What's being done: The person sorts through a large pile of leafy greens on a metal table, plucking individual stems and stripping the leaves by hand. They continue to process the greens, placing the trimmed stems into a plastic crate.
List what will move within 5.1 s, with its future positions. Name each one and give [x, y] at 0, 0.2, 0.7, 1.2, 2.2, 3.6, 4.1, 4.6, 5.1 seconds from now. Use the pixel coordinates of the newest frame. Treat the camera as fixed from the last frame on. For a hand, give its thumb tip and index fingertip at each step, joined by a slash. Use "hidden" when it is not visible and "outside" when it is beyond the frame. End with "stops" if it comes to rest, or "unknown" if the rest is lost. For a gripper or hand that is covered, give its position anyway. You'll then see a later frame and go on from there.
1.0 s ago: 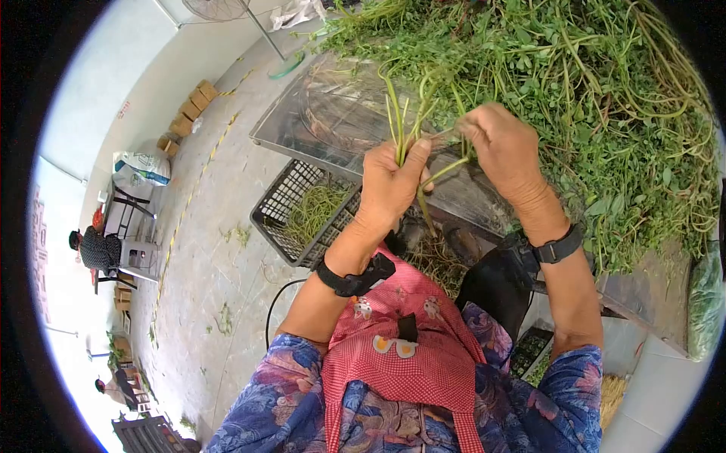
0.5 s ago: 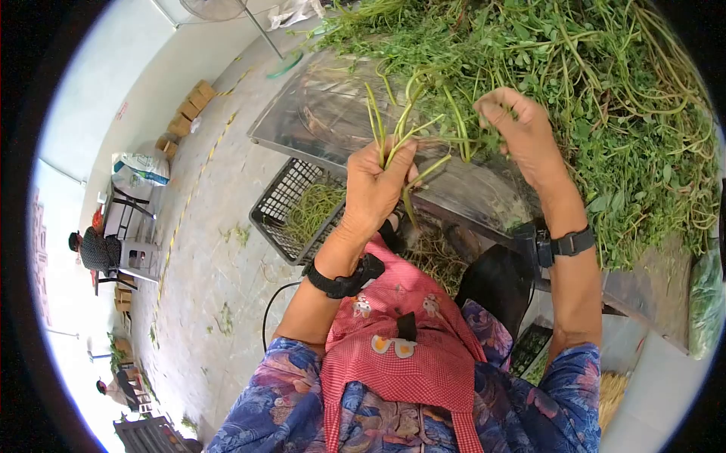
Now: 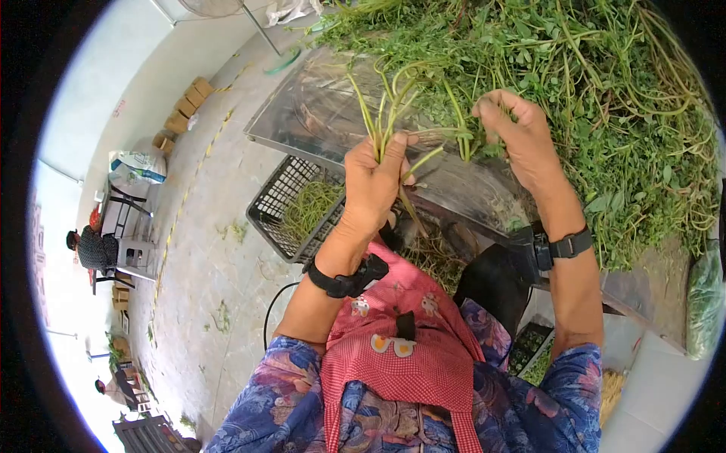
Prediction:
bunch of branching green stems: [383, 152] [376, 148] [368, 148] [349, 155] [365, 161] [239, 36] [372, 119] [367, 119] [376, 124]
left hand: [402, 136]/[414, 143] [396, 130]/[409, 138] [383, 130]/[396, 137] [362, 134]/[380, 141] [383, 145]/[398, 151] outside/[255, 4] [387, 109]/[398, 124] [368, 105]/[378, 126] [382, 123]/[383, 140]
right hand: [478, 109]/[474, 110] [446, 139]/[441, 132] [511, 81]/[503, 96] [459, 127]/[455, 112] [508, 89]/[505, 95] [490, 108]/[497, 112] [493, 117]/[496, 116] [448, 101]/[453, 97] [427, 120]/[429, 111]

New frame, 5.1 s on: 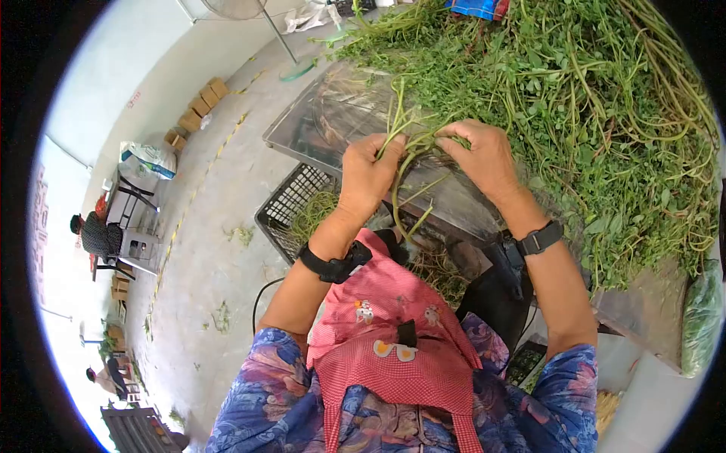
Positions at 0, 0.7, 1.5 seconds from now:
bunch of branching green stems: [395, 143] [409, 153] [412, 138]
left hand: [400, 142]/[400, 158] [421, 164]/[417, 164] [427, 137]/[429, 143]

